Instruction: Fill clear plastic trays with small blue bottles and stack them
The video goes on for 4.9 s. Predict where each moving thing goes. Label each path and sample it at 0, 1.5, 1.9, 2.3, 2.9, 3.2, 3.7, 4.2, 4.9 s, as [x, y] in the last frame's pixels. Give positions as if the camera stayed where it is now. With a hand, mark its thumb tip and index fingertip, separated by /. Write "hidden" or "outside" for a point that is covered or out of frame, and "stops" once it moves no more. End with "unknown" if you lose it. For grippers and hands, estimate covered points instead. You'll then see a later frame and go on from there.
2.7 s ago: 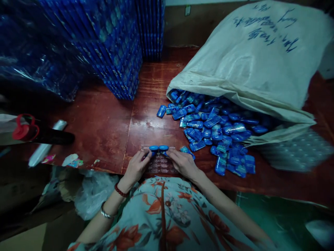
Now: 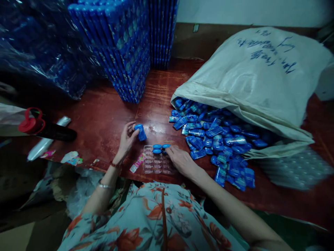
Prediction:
clear plastic tray: [159, 160] [159, 156] [160, 155] [160, 149] stops
small blue bottle: [165, 151] [164, 140] stops
small blue bottle: [140, 131] [155, 152] [154, 150] [156, 144] stops
small blue bottle: hidden [167, 156] [163, 150] [164, 144] stops
small blue bottle: hidden hidden hidden hidden hidden [152, 148] [153, 148] [165, 155] [165, 155]
small blue bottle: hidden hidden hidden hidden [188, 146] [168, 153] [163, 150] [174, 159] [174, 159]
small blue bottle: hidden hidden hidden hidden hidden hidden hidden [195, 153] [185, 157]
left hand: [139, 130]/[136, 123] [153, 157]/[159, 154] [153, 157]/[158, 151] [161, 153]/[164, 148] [175, 170]/[183, 167] [146, 153]/[152, 146] [150, 157]/[158, 154] [167, 159]/[177, 153] [164, 163]/[171, 160]
right hand: [170, 154]/[166, 153] [167, 161]/[167, 154] [163, 155]/[160, 152] [182, 145]/[181, 138] [189, 152]/[188, 141] [168, 156]/[166, 150] [163, 154]/[157, 151] [191, 158]/[188, 148] [185, 160]/[183, 154]

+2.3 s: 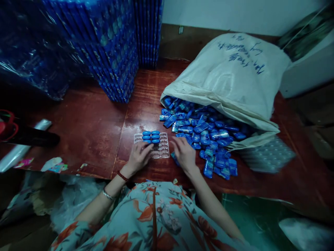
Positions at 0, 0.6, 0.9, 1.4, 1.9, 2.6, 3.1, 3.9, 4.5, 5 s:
clear plastic tray: [151, 146] [150, 145] [150, 145] [150, 145] [150, 145] [150, 145] [150, 145] [153, 144] [159, 153] [159, 153]
small blue bottle: [147, 142] [156, 147] stops
small blue bottle: hidden hidden [144, 146] [144, 146] [156, 152] stops
small blue bottle: hidden [178, 142] [159, 149] [153, 147] [165, 154] stops
small blue bottle: hidden hidden hidden hidden hidden [160, 162] [145, 155] [154, 157] stops
small blue bottle: hidden hidden hidden hidden [185, 148] [176, 152] [155, 153] [164, 159] stops
small blue bottle: hidden hidden hidden hidden hidden hidden hidden hidden [153, 128] [164, 124]
left hand: [152, 151]/[155, 145] [166, 166]/[174, 162] [137, 151]/[143, 145] [142, 155]/[149, 151] [158, 156]/[168, 149] [156, 160]/[163, 156] [141, 158]/[147, 153] [148, 146]/[148, 133] [138, 139]/[141, 134] [145, 131]/[142, 126]
right hand: [173, 141]/[171, 134] [179, 147]/[178, 137] [159, 153]/[157, 147] [154, 152]/[149, 149] [181, 153]/[178, 143] [176, 155]/[174, 150] [159, 155]/[152, 154] [167, 121]/[169, 113] [159, 118]/[156, 115] [164, 127]/[163, 121]

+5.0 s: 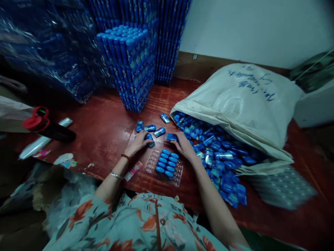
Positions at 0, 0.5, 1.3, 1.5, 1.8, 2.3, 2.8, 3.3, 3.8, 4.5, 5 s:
small blue bottle: [149, 139] [148, 157] [151, 172] [153, 171] [159, 175] [158, 171] stops
small blue bottle: [171, 137] [191, 174] [173, 184] [173, 180] [168, 178] [167, 175] stops
small blue bottle: [160, 132] [160, 132] [160, 132] [160, 132] [160, 132] [160, 132] [162, 132] [157, 134] [147, 139] [145, 144] [142, 147]
small blue bottle: hidden [176, 138] [176, 138] [176, 138] [176, 138] [176, 138] [175, 135] [182, 143] [189, 149] [187, 149] [181, 151]
left hand: [152, 141]/[150, 136] [147, 159]/[147, 156] [146, 170]/[147, 164] [145, 173]/[153, 168] [151, 181]/[160, 176] [150, 177]/[160, 172] [165, 135]/[164, 127] [157, 138]/[159, 131] [148, 137]/[148, 132] [144, 145]/[143, 137] [139, 148]/[142, 143]
right hand: [171, 140]/[171, 134] [192, 177]/[192, 174] [179, 182]/[178, 176] [178, 188]/[175, 180] [174, 186]/[166, 177] [167, 182]/[163, 173] [176, 141]/[171, 134] [180, 145]/[178, 141] [187, 153]/[187, 147] [188, 153]/[190, 150] [189, 153]/[188, 146]

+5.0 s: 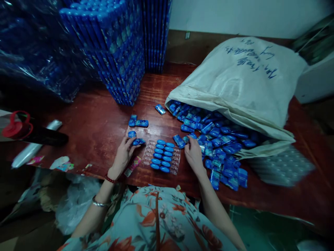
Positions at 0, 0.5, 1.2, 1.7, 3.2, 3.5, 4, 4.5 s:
small blue bottle: [138, 142] [152, 141] [151, 141] [151, 140] [146, 139] stops
small blue bottle: [179, 142] [180, 142] [180, 146] [175, 142] [172, 143] stops
small blue bottle: [132, 135] [132, 135] [132, 135] [132, 135] [148, 147] [147, 144] [146, 147] hidden
small blue bottle: hidden hidden [189, 136] [189, 136] [176, 152] [175, 154] [171, 153] [171, 151]
left hand: [135, 144]/[138, 139] [146, 143]/[152, 139] [149, 143]/[152, 144] [148, 144]/[154, 144] [145, 150]/[151, 147] [145, 147]/[151, 143] [143, 153]/[149, 149] [142, 147]/[153, 142]
right hand: [188, 143]/[186, 136] [180, 145]/[185, 142] [183, 150]/[180, 144] [178, 145]/[175, 145] [184, 156]/[179, 150] [184, 159]/[178, 152] [177, 155]/[175, 156] [172, 153]/[172, 149]

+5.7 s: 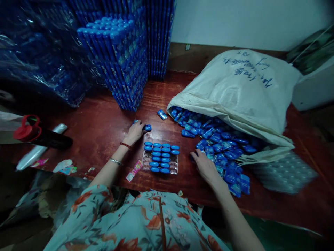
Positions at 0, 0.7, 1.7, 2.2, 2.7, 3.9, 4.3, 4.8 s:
small blue bottle: [146, 128] [132, 140] [146, 152] [146, 151] stops
small blue bottle: [196, 153] [176, 158] [174, 156] stops
small blue bottle: [135, 127] [135, 127] [135, 127] [135, 127] [135, 125] [133, 134] stops
small blue bottle: hidden hidden hidden hidden [184, 131] [184, 159] stops
left hand: [146, 131]/[145, 126] [134, 144]/[133, 137] [139, 156]/[149, 149] [141, 155]/[150, 150] [135, 123]/[131, 118] [146, 162]/[154, 161] [151, 165]/[156, 166] [142, 168]/[160, 161]
right hand: [198, 159]/[191, 155] [182, 162]/[177, 156] [180, 160]/[171, 156] [177, 159]/[170, 154] [186, 137]/[185, 129] [181, 158]/[184, 155] stops

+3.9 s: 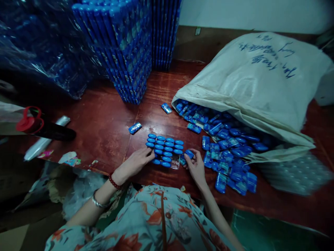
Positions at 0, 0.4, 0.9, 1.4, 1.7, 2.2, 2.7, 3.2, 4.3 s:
small blue bottle: [135, 128] [135, 128] [135, 128] [135, 126] [137, 140] [148, 150] [150, 148] [151, 145] [151, 145]
small blue bottle: [188, 155] [189, 154] [190, 154] [192, 158] [188, 160] [177, 155] [178, 152] stops
small blue bottle: [166, 108] [166, 108] [166, 108] [166, 108] [166, 108] [166, 108] [166, 108] [166, 108] [138, 122]
small blue bottle: [194, 128] [194, 128] [194, 128] [194, 128] [194, 128] [194, 128] [194, 128] [194, 128] [174, 130]
left hand: [150, 157]/[157, 156] [155, 160]/[160, 161] [145, 162]/[164, 157] [137, 127]/[132, 125] [136, 141]/[137, 137] [141, 154]/[147, 146] [144, 152]/[153, 145] [149, 139]/[155, 135] [136, 122]/[132, 118]
right hand: [185, 154]/[188, 151] [185, 154]/[188, 150] [186, 153]/[189, 150] [189, 156]/[193, 153] [192, 162]/[194, 157] [184, 159]/[174, 154] [185, 157]/[174, 150] [199, 141]/[196, 132] [174, 133]/[170, 126]

